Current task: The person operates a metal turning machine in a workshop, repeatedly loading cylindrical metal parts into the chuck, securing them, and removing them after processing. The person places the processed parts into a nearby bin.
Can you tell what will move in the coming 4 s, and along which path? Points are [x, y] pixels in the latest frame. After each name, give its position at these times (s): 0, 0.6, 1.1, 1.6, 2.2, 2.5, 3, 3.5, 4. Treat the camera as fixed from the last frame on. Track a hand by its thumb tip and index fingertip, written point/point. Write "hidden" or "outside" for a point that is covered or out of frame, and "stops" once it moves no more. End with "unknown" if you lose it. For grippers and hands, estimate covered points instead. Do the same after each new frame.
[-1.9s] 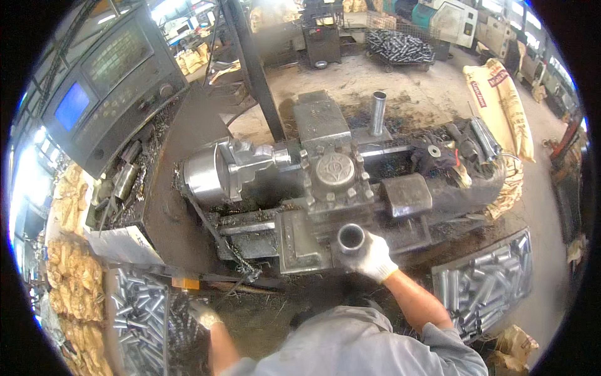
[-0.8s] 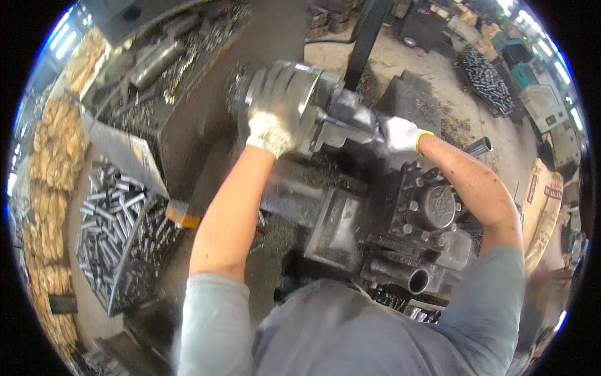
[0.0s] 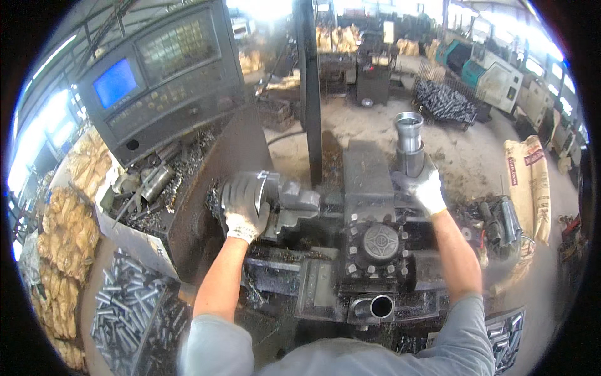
flared steel tube: [372, 307] [372, 307] [372, 307] [372, 307] [372, 307] [372, 307] [372, 307] [335, 323] [270, 282]
flared steel tube: [409, 139] [268, 328] [293, 322] [356, 336] outside [503, 375] [518, 366] hidden hidden
split metal sleeve half: [403, 164] [297, 328] [307, 323] [283, 293] hidden hidden hidden [293, 332] [261, 284]
split metal sleeve half: [416, 163] [315, 324] [317, 318] [318, 287] [318, 287] [318, 287] [318, 287] [318, 287] [311, 279]
left hand: [262, 204]/[258, 179] [299, 296]/[309, 292] [311, 296]/[314, 294] [281, 274]/[301, 272] unknown
right hand: [395, 172]/[412, 155] [289, 344]/[305, 316] [305, 329]/[309, 315] [338, 346]/[345, 340] outside [491, 375]/outside [462, 339]/[469, 332] [330, 319]/[339, 300] [311, 284]/[317, 272]

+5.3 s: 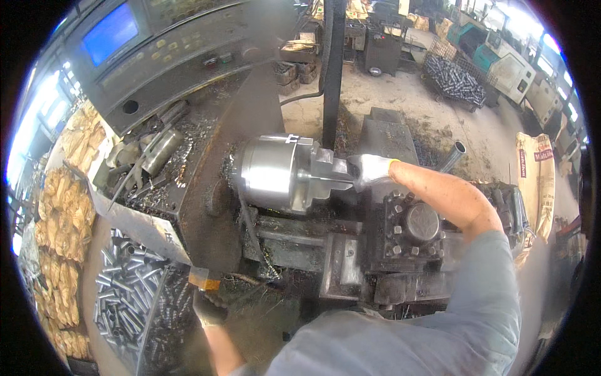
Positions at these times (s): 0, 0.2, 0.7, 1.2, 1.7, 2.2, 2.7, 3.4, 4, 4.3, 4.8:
flared steel tube: [346, 175] [357, 177] [355, 180] [355, 180] hidden hidden hidden hidden hidden hidden hidden
left hand: [200, 291]/[205, 296] [198, 286]/[204, 282] [226, 129]/[202, 97] [306, 268]/[304, 265] outside outside outside outside unknown
right hand: [363, 190]/[359, 173] [367, 180]/[363, 156] [363, 299]/[359, 283] [345, 318]/[340, 304] outside outside unknown

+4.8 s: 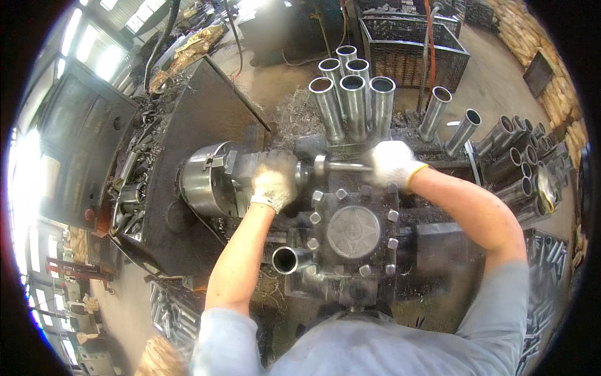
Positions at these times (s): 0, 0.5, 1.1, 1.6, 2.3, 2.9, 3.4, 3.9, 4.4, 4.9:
steel plug gauge: [340, 166] [326, 171] [324, 173] [325, 174] [330, 173] [335, 175] [458, 181] [473, 194] [492, 213] [492, 213]
left hand: [291, 179]/[292, 161] [291, 181]/[293, 160] [290, 176]/[293, 166] [291, 181]/[294, 165] [291, 181]/[296, 165] [295, 180]/[300, 168] [289, 178]/[298, 158] [297, 195]/[295, 155] [90, 125]/[79, 119] [106, 113]/[96, 104]
right hand: [366, 180]/[371, 170] [352, 181]/[353, 172] [352, 182]/[357, 174] [350, 180]/[354, 172] [358, 181]/[364, 171] [364, 180]/[367, 170] [480, 177]/[479, 174] [482, 204]/[481, 196] [348, 185]/[355, 156] [352, 185]/[359, 165]

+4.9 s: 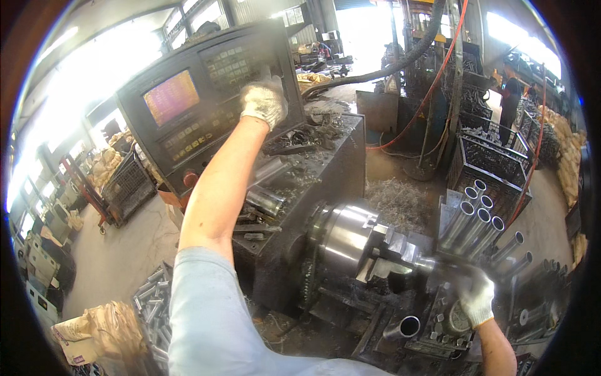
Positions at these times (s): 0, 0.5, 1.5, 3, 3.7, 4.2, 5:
flared steel tube: [425, 265] [425, 265] [425, 265] [425, 265] [416, 254] [432, 259] [369, 349]
split metal sleeve half: hidden hidden hidden hidden hidden [425, 263] [352, 354]
left hand: [277, 100]/[269, 82] [273, 90]/[266, 77] [265, 92]/[257, 78] [282, 75]/[274, 61] [377, 236]/[369, 213] [367, 237]/[364, 211] [354, 338]/[362, 338]
right hand: [459, 282]/[466, 269] [460, 281]/[464, 272] [460, 283]/[463, 277] [463, 281]/[464, 278] [415, 276]/[418, 268] [446, 273]/[450, 261] [359, 375]/[364, 364]

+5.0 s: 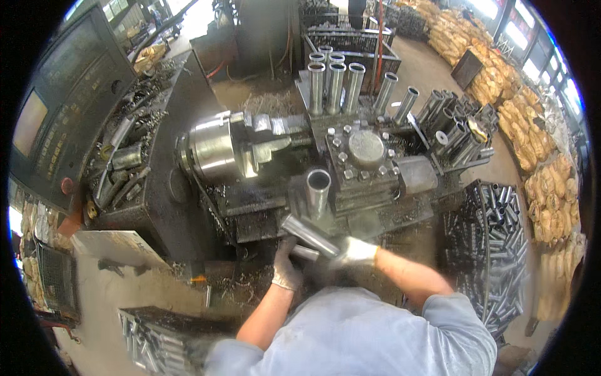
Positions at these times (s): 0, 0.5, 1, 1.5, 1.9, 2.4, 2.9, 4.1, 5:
flared steel tube: [310, 236] [378, 212] [376, 215] [376, 215] [376, 215] [376, 215] [376, 215] [375, 216] outside
flared steel tube: [317, 192] [317, 191] [261, 226] [288, 211] [307, 105] [291, 134] [295, 131] [299, 142] hidden
split metal sleeve half: [302, 252] [307, 203] [250, 231] [278, 229] [309, 114] hidden hidden hidden hidden
split metal sleeve half: hidden hidden [299, 211] [292, 220] [307, 104] hidden hidden hidden hidden
left hand: [290, 236]/[298, 232] [329, 210]/[305, 185] [227, 211]/[251, 200] [231, 221]/[269, 194] [266, 224]/[267, 217] [193, 296]/[203, 294] [186, 290]/[194, 292] [327, 323]/[314, 319] outside
right hand: [325, 267]/[322, 255] [362, 233]/[367, 216] [305, 235]/[306, 229] [292, 256]/[295, 228] [330, 104]/[323, 97] [307, 148]/[305, 137] [315, 132]/[309, 113] [376, 220]/[373, 206] outside

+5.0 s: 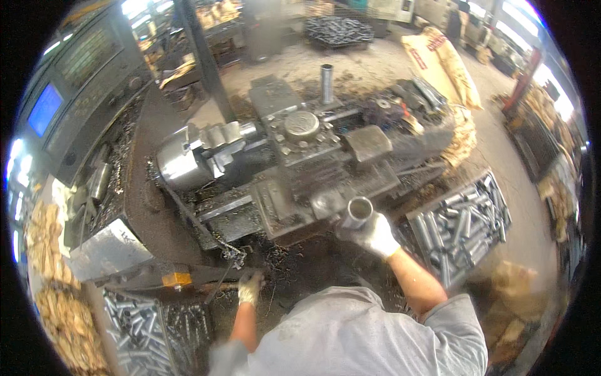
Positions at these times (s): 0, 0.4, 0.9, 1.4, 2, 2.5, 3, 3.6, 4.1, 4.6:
flared steel tube: [244, 130] [244, 130] [244, 130] [252, 132] [303, 46] [254, 183] [359, 249] [481, 233] hidden hidden
flared steel tube: [356, 214] [334, 185] [333, 182] [333, 182] [333, 182] [333, 182] [333, 182] [333, 182] [329, 182] [237, 230]
split metal sleeve half: hidden hidden hidden hidden [307, 67] [270, 200] [255, 224] [264, 232] [275, 241] [234, 239]
split metal sleeve half: hidden hidden hidden hidden [317, 67] [281, 192] [285, 203] [285, 203] [285, 203] [275, 195]
left hand: [255, 268]/[260, 272] [183, 297]/[174, 300] [213, 186]/[185, 172] [195, 147]/[179, 128] [189, 151]/[176, 129] [264, 189]/[261, 179] [239, 205]/[256, 204] [240, 191]/[247, 197] [256, 228]/[274, 227] [223, 214]/[238, 214]
right hand: [342, 233]/[348, 216] [345, 204]/[333, 187] [288, 102]/[280, 97] [274, 144]/[272, 139] [303, 76]/[312, 62] [277, 218]/[288, 170] [368, 274]/[372, 268] [482, 219]/[482, 229] [318, 200]/[332, 186] [282, 211]/[284, 200]

